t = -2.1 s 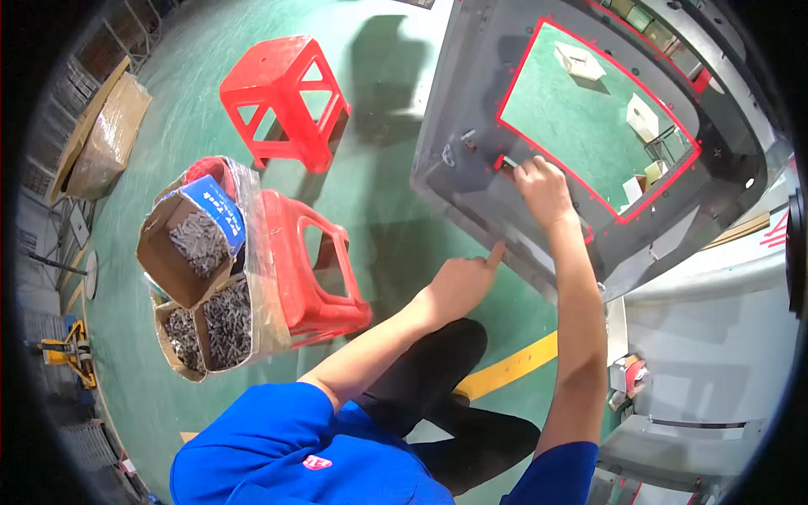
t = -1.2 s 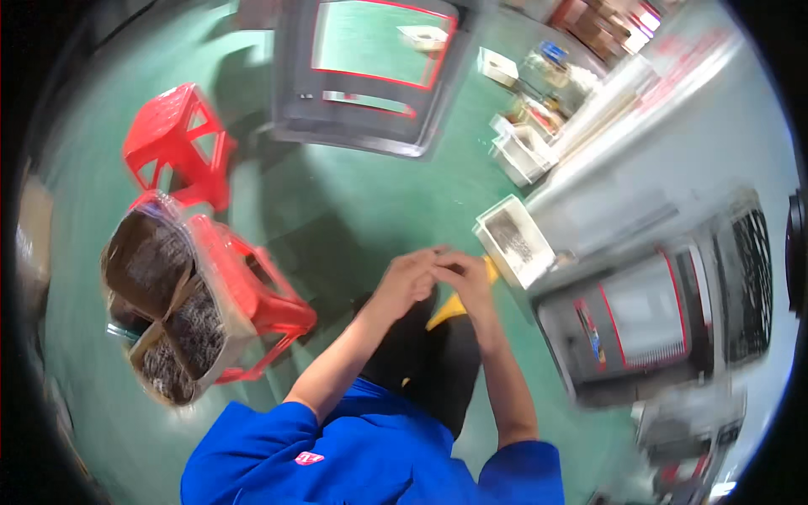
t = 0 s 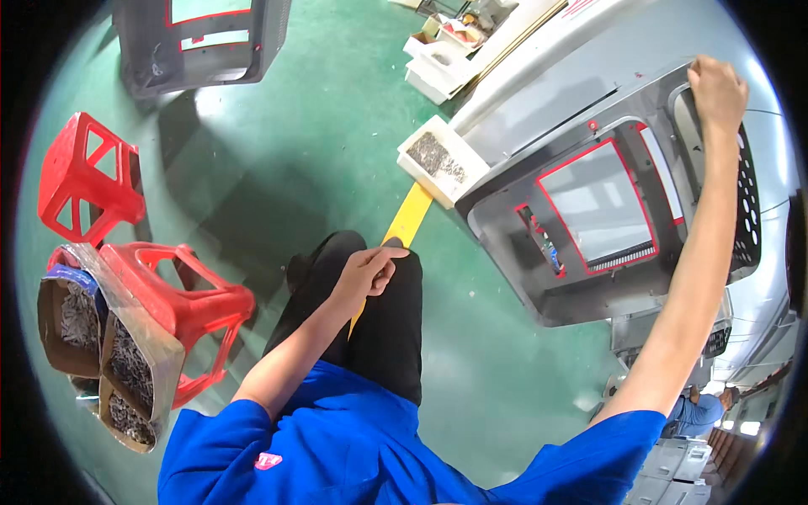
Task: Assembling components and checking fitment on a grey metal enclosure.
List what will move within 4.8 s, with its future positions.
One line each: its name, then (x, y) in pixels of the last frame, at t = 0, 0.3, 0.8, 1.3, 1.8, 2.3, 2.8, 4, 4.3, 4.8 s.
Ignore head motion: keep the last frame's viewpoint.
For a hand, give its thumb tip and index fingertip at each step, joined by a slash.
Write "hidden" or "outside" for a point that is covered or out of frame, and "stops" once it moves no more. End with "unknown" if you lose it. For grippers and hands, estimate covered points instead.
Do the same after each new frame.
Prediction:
grey metal enclosure with red-taped window: (606, 205) (596, 202) (568, 197) (533, 163) (520, 137) (536, 144) (553, 148) (470, 112) (458, 79) (458, 79)
handful of small grey plugs: (380, 270) (389, 280) (400, 246) hidden hidden hidden hidden hidden hidden hidden
left hand: (386, 250)/(405, 256) (394, 250)/(410, 284) (391, 211)/(416, 260) (390, 188)/(416, 212) (409, 260)/(424, 220) (429, 268)/(443, 234) (409, 252)/(416, 249) (391, 215)/(400, 213) (362, 215)/(373, 215) (380, 246)/(384, 209)

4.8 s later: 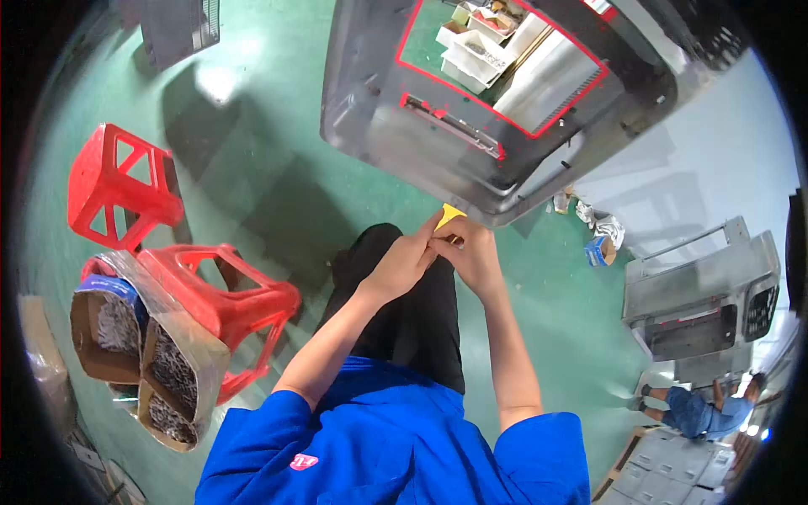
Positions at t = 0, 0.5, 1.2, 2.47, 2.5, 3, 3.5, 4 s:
grey metal enclosure with red-taped window: (511, 63) (477, 40) (467, 41) (413, 26) (410, 25) (395, 16) (368, 10) (360, 9)
left hand: (434, 247)/(438, 209) (402, 216)/(409, 181) (448, 178)/(461, 173) (448, 169)/(462, 161) (444, 168)/(459, 160) (427, 165)/(442, 171) (413, 162)/(427, 171) (407, 163)/(420, 168)
right hand: (438, 240)/(439, 234) (590, 153)/(596, 146) (624, 127)/(635, 118) (443, 176)/(444, 165) (442, 177)/(443, 167) (591, 78)/(596, 70) unknown

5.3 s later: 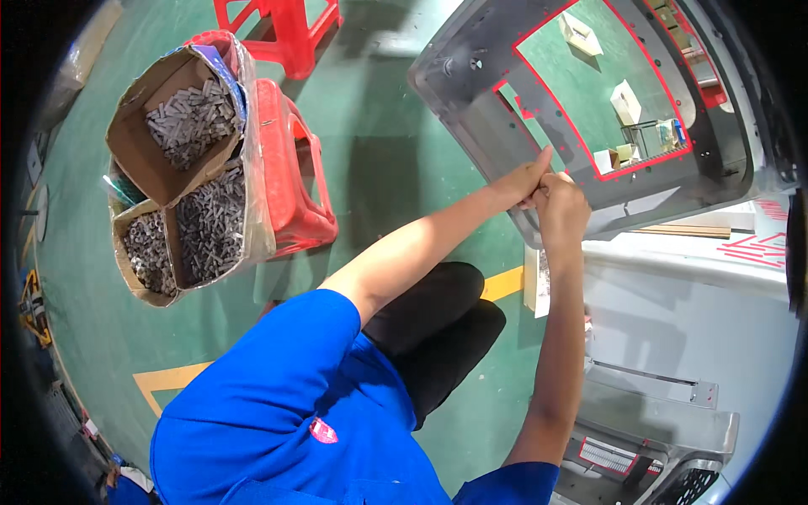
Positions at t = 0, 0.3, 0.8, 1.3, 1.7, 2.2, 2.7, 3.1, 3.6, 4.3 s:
grey metal enclosure with red-taped window: (609, 82) (620, 81) (622, 67) (590, 46) (595, 33) (605, 30) (631, 48) (586, 17) stops
grey metal enclosure with red-taped window: (638, 454) (638, 454) (638, 454) (638, 454) (638, 454) (638, 454) (638, 454) (638, 454) (638, 454) (664, 352)
handful of small grey plugs: hidden hidden (543, 187) (541, 173) (539, 162) (540, 150) (533, 128) (506, 208) (518, 310) hidden
left hand: (549, 147)/(546, 190) (556, 153)/(552, 196) (556, 157)/(549, 196) (559, 147)/(553, 186) (554, 133)/(549, 173) (555, 125)/(547, 159) (551, 105)/(545, 135) (517, 170)/(530, 199) (533, 289)/(540, 300) (606, 312)/(612, 298)
right hand: (537, 189)/(542, 187) (571, 169)/(577, 167) (763, 127)/(766, 118) (754, 101)/(758, 97) unknown

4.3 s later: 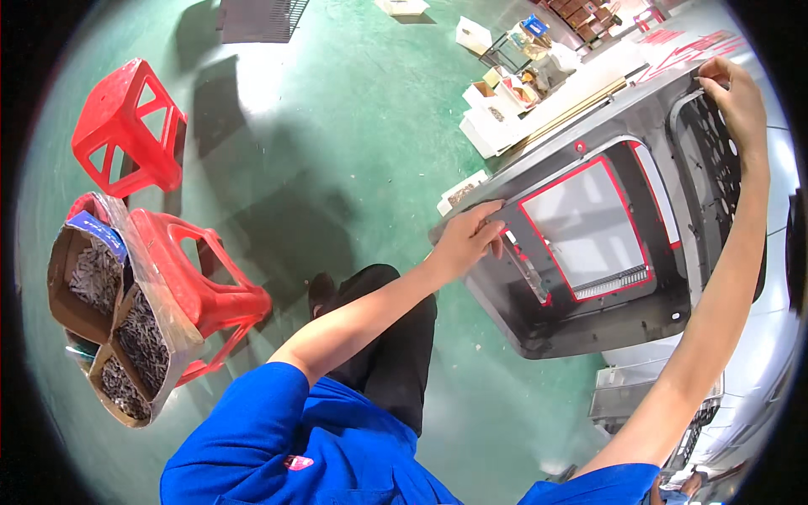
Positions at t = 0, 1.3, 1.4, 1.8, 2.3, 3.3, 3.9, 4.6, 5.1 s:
grey metal enclosure with red-taped window: (593, 221) (582, 200) (578, 192) (579, 167) (563, 140) (593, 129) (593, 129) (483, 73) (465, 81)
handful of small grey plugs: hidden (468, 279) (465, 277) (444, 261) (435, 277) (411, 278) (409, 221) (380, 190) (385, 195)
left hand: (500, 224)/(503, 208) (481, 274)/(477, 218) (478, 272)/(473, 215) (473, 263)/(456, 206) (462, 272)/(440, 211) (414, 246)/(434, 231) (415, 199)/(430, 192) (389, 177)/(400, 174) (427, 211)/(441, 212)
right hand: (705, 77)/(706, 71) (480, 274)/(482, 268) (478, 273)/(480, 265) (635, 181)/(632, 164) (636, 99)/(638, 95) (486, 197)/(497, 187) (475, 212)/(483, 208) (620, 75)/(625, 72) (644, 92)/(649, 97)

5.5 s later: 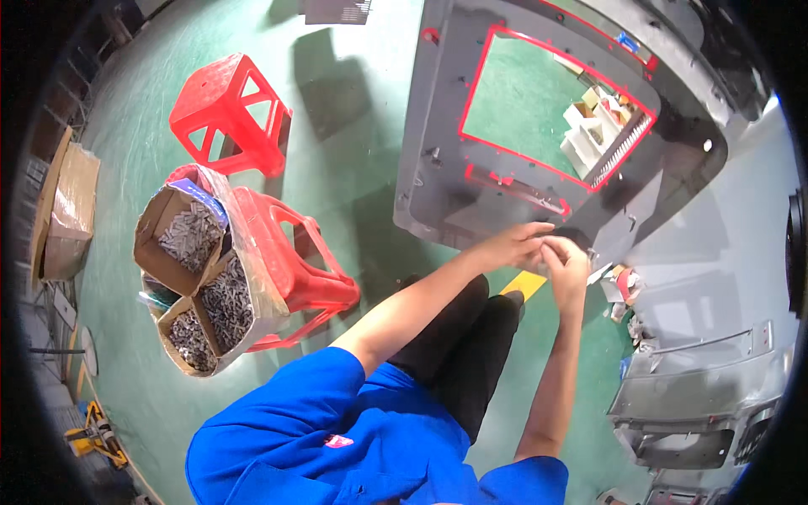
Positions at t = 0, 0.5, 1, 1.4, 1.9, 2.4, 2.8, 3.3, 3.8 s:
grey metal enclosure with red-taped window: (558, 104) (558, 104) (558, 104) (558, 104) (548, 59) (471, 40) (457, 26) (428, 27) (432, 8)
handful of small grey plugs: (492, 211) (497, 217) (480, 205) (469, 196) (464, 195) (465, 186) (462, 175) (455, 162) hidden
left hand: (541, 243)/(552, 230) (504, 219)/(517, 210) (491, 193)/(495, 202) (486, 185)/(490, 193) (485, 184)/(489, 191) (486, 174)/(490, 182) (482, 163)/(486, 170) (476, 147)/(480, 154) (461, 162)/(471, 168)
right hand: (544, 248)/(542, 242) (726, 135)/(723, 131) unknown

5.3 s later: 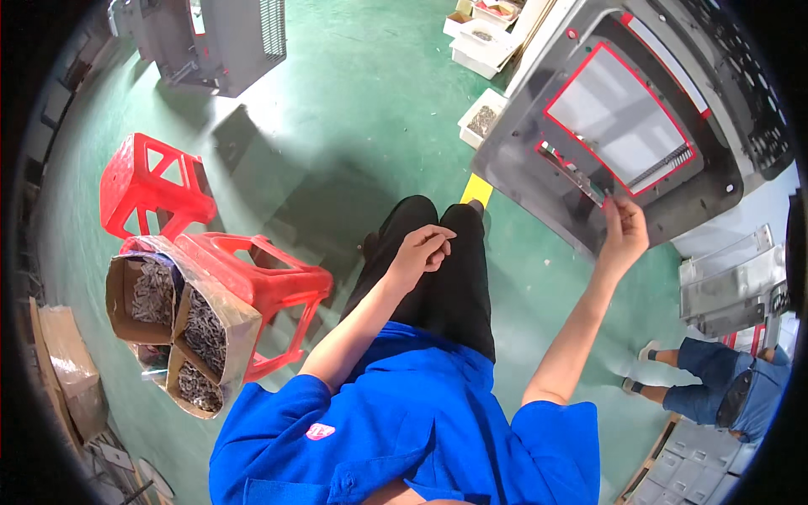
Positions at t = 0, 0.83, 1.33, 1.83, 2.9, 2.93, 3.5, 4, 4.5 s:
grey metal enclosure with red-taped window: (625, 114) (625, 114) (625, 114) (595, 97) (532, 41) (532, 41) (532, 41) (461, 32) (438, 28)
handful of small grey plugs: (433, 252) hidden hidden hidden (445, 251) (448, 246) (504, 229) hidden hidden
left hand: (442, 236)/(453, 237) (436, 239)/(443, 242) (432, 255)/(439, 258) (434, 256)/(440, 259) (453, 242)/(461, 241) (458, 238)/(465, 236) (511, 219)/(520, 214) (475, 216)/(474, 173) (429, 207)/(434, 176)
right hand: (611, 203)/(614, 200) (542, 251)/(544, 249) (576, 252)/(578, 252) (586, 228)/(592, 229) (576, 192)/(579, 191) (571, 194)/(574, 194) (518, 235)/(526, 227) (688, 25)/(681, 20) unknown

